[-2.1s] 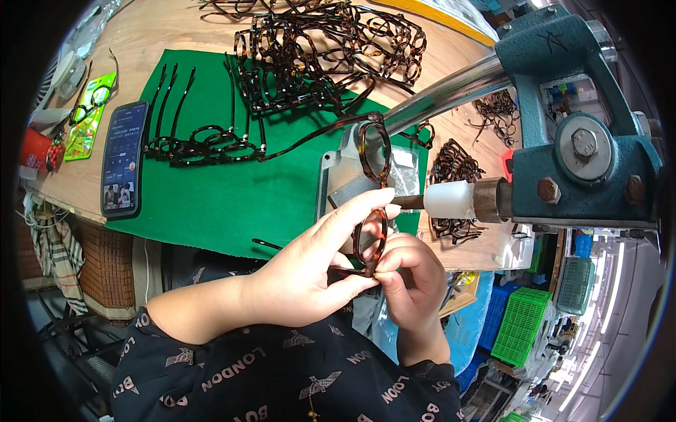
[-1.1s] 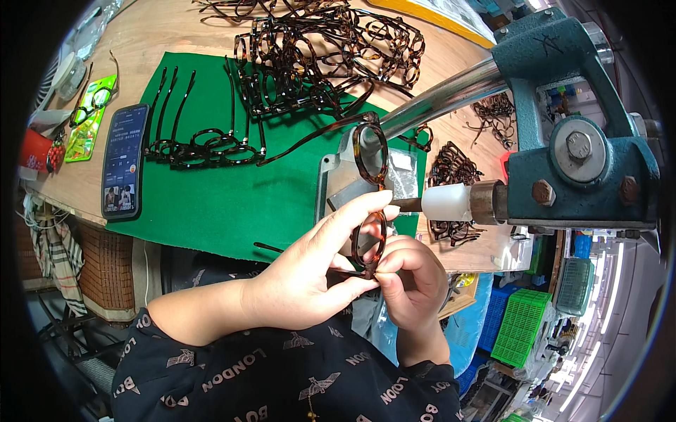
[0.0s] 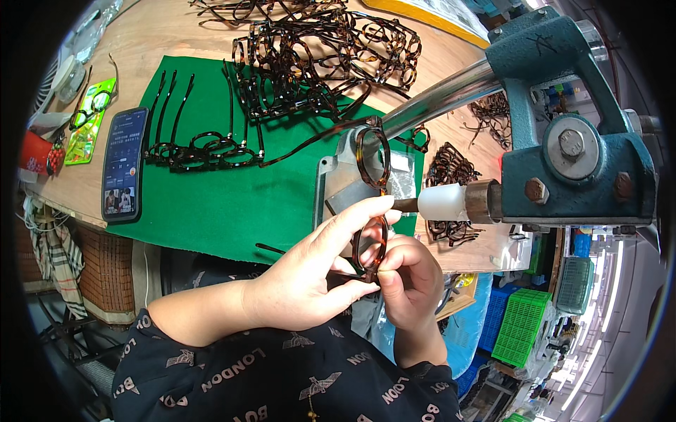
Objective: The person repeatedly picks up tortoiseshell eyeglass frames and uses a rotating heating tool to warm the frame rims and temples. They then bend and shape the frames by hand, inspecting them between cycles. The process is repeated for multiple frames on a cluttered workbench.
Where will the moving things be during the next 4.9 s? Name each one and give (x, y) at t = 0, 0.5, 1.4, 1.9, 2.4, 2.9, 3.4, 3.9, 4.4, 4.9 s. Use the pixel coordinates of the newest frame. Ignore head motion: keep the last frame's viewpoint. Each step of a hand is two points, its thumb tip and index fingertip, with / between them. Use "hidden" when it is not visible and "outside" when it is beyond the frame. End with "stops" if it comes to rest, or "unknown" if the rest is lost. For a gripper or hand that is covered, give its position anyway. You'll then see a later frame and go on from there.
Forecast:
round tortoiseshell eyeglass frame: (378, 199) (379, 196) (438, 138) (434, 133) (328, 163) (268, 270) (318, 294) (337, 312) stops
left hand: (365, 288)/(383, 197) (368, 287)/(386, 194) (454, 240)/(447, 130) (440, 245)/(439, 125) (322, 254)/(309, 140) (330, 313)/(312, 322) (356, 312)/(369, 299) (362, 333)/(369, 331) (358, 333)/(369, 329) (367, 334)/(372, 332)

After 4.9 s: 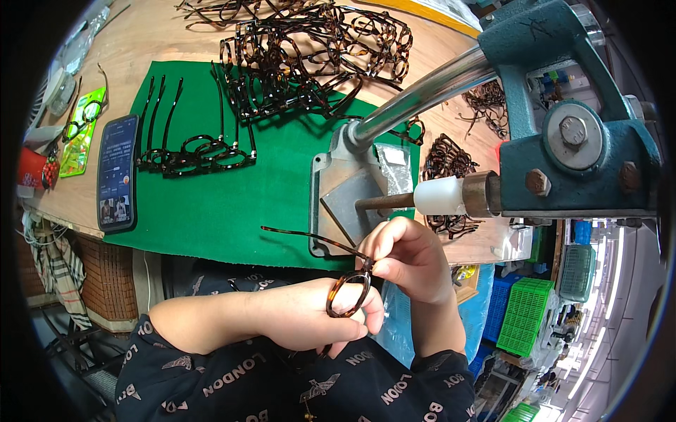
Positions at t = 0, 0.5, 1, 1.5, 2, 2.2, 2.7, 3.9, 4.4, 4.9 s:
round tortoiseshell eyeglass frame: (340, 312) (409, 252) (440, 247) (449, 257) (456, 268) (446, 252) (362, 297) (230, 185) (219, 201) (219, 201)
metal press lever with red grip: hidden hidden hidden (647, 272) (622, 297) (616, 281) (639, 214) stops
left hand: (368, 333)/(374, 331) (453, 262)/(451, 286) (488, 245)/(470, 287) (489, 236)/(489, 277) (490, 250)/(499, 281) (484, 240)/(488, 274) (408, 314)/(397, 332) (230, 194)/(224, 166) (216, 113)/(210, 103) (289, 65)/(294, 57)
right hand: (373, 270)/(378, 253) (436, 258)/(443, 250) (461, 258)/(462, 253) unknown

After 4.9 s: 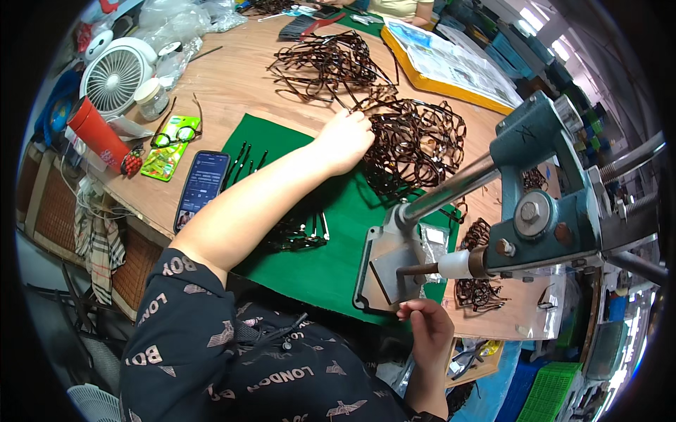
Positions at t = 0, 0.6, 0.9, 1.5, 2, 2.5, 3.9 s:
round tortoiseshell eyeglass frame: (357, 114) (387, 142) (294, 126) (387, 212) (388, 220) (397, 224) (419, 262)
left hand: (359, 147)/(364, 141) (383, 149)/(380, 128) (309, 119)/(338, 98) (373, 286)/(353, 193) (379, 300)/(361, 200) (388, 315)/(375, 202) (393, 329)/(422, 258)
right hand: (413, 312)/(410, 304) (428, 317)/(431, 314) (415, 318)/(420, 315) (427, 320)/(430, 317) (424, 319)/(428, 316) (424, 319)/(428, 316) (406, 323)/(409, 319)

